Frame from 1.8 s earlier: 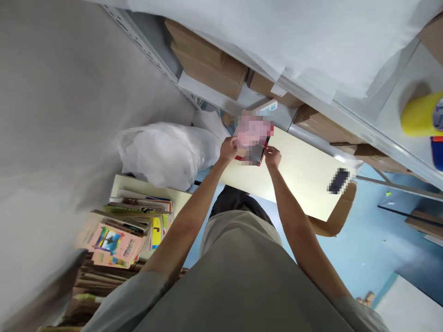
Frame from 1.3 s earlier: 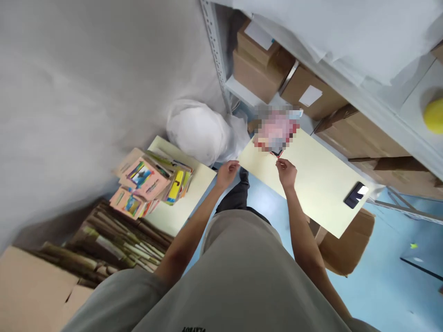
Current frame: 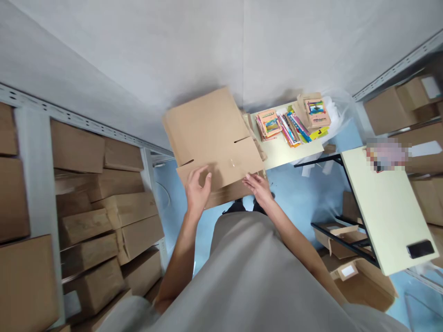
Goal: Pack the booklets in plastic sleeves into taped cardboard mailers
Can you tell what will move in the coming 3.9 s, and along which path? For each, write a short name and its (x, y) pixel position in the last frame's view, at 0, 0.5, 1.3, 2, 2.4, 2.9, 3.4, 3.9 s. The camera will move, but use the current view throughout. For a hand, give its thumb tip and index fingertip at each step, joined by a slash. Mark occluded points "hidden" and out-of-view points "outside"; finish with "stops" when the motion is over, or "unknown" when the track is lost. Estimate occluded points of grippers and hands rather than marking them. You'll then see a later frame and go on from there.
brown cardboard mailer box: (211, 140) (215, 123) (369, 201) (411, 210) (428, 210) (415, 205) (409, 207) (426, 209)
left hand: (210, 173)/(210, 168) (189, 164)/(189, 157) (381, 167)/(366, 153) (422, 175)/(420, 171) (428, 173)/(427, 172) (438, 178)/(423, 178) outside/(439, 181) (441, 189)/outside
right hand: (246, 175)/(248, 177) (276, 164)/(279, 169) outside/(435, 251) outside outside outside unknown

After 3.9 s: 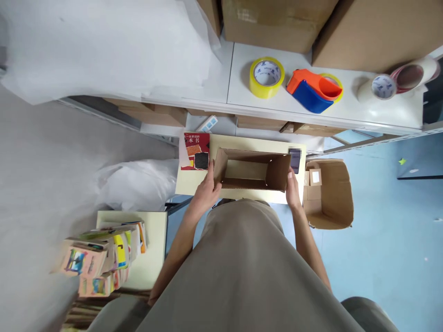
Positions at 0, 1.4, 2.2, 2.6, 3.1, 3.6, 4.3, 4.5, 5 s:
left hand: (220, 183)/(216, 160) (227, 185)/(225, 164) (237, 189)/(233, 166) (238, 180)/(233, 174) (237, 171)/(228, 157) (234, 164)/(228, 161) (232, 162)/(234, 154) stops
right hand: (288, 171)/(283, 160) (282, 157)/(278, 149) (275, 163)/(278, 154) (285, 158)/(274, 156) (273, 173)/(275, 160) (275, 172)/(274, 164) stops

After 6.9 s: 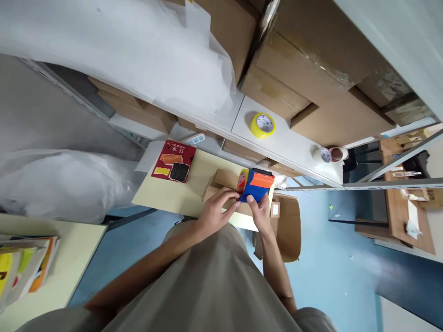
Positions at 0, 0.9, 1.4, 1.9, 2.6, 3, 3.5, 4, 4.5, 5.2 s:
brown cardboard mailer box: (225, 187) (225, 187) (216, 187) (220, 189) (222, 191) (230, 195) (232, 194) (234, 196) (240, 197) (243, 195)
orange and blue tape dispenser: (255, 184) (219, 204) (243, 197) (223, 189) (221, 188) (228, 196) (250, 201) (252, 200) (254, 201) (294, 203)
left hand: (238, 201)/(240, 199) (197, 181)/(199, 187) (195, 177)/(197, 184) (208, 181)/(206, 187) (211, 193)/(214, 178) (219, 193)/(221, 189) (220, 200)/(223, 185) (228, 207)/(227, 182) (236, 212)/(235, 184) (235, 214)/(235, 183)
right hand: (248, 194)/(250, 187) (207, 205)/(224, 205) (220, 192)/(243, 203) (201, 184)/(225, 193) (199, 185)/(221, 195) (208, 193)/(230, 202) (236, 201)/(253, 210) (239, 200)/(252, 204) (245, 201)/(251, 199) (288, 203)/(302, 207)

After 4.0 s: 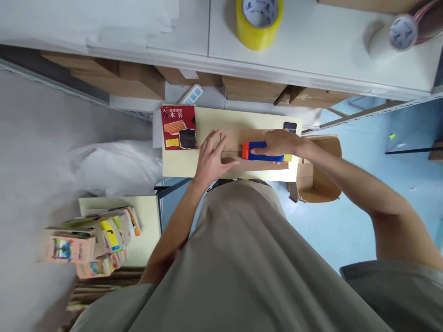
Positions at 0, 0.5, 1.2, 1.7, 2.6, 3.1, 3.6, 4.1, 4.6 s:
brown cardboard mailer box: (244, 150) (252, 150) (255, 147) (250, 144) (249, 144) (251, 145) (272, 144) (272, 144) (259, 142)
orange and blue tape dispenser: (266, 151) (270, 151) (328, 143) (331, 135) (301, 142) (303, 145) (337, 45) (318, 31) (321, 29)
left hand: (239, 164)/(230, 136) (251, 168)/(241, 135) (251, 170)/(241, 134) (244, 167)/(236, 136) (241, 164)/(233, 138) (239, 161)/(236, 135) (334, 101)/(365, 44) (272, 111)/(273, 92) (255, 147)/(223, 134)
right hand: (248, 154)/(266, 156) (254, 154)/(264, 150) (317, 145)/(340, 146) (323, 133)/(339, 134) (286, 150)/(288, 155) (299, 147)/(309, 148) (337, 59)/(350, 46) (322, 55)/(335, 28) (263, 140)/(288, 136)

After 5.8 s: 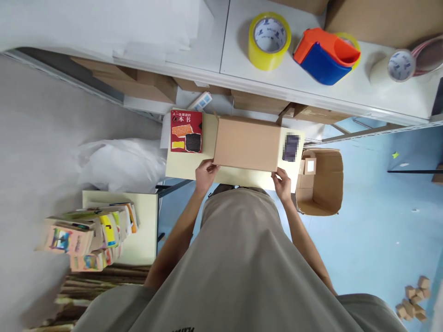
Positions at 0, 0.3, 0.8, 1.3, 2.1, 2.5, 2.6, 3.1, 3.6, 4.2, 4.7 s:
brown cardboard mailer box: (246, 144) (247, 151) (250, 147) (252, 145) (257, 150) stops
left hand: (219, 166)/(218, 163) (218, 168)/(220, 163) (221, 144)/(218, 137) (216, 149)/(206, 143) (241, 170)/(239, 167) (239, 173)/(243, 168) (236, 171)/(242, 168) (186, 152)/(189, 142) (156, 132)/(158, 138) (167, 134)/(169, 134) (192, 145)/(194, 138)
right hand: (272, 171)/(269, 170) (271, 169)/(269, 171) (279, 152)/(278, 152) (280, 162)/(284, 156) (277, 145)/(272, 128) (274, 142)/(276, 136) (275, 142)/(277, 137) (218, 144)/(218, 140) (177, 143)/(177, 142) (195, 138)/(203, 138) (196, 146)/(196, 138)

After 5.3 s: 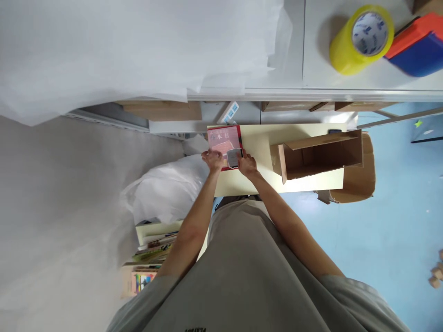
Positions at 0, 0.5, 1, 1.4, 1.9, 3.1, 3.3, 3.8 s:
red book in translucent sleeve: (226, 147) (229, 150) (245, 177) (328, 155) (388, 132) (290, 163) (294, 162) (301, 161)
brown cardboard mailer box: (318, 156) (318, 156) (318, 156) (318, 156) (307, 156) (303, 157) stops
right hand: (240, 161)/(238, 153) (240, 163)/(237, 156) (269, 186)/(259, 160) (360, 162)/(335, 158) (404, 149)/(394, 130) (300, 161)/(293, 156) (304, 160)/(296, 152) (331, 146)/(333, 131)

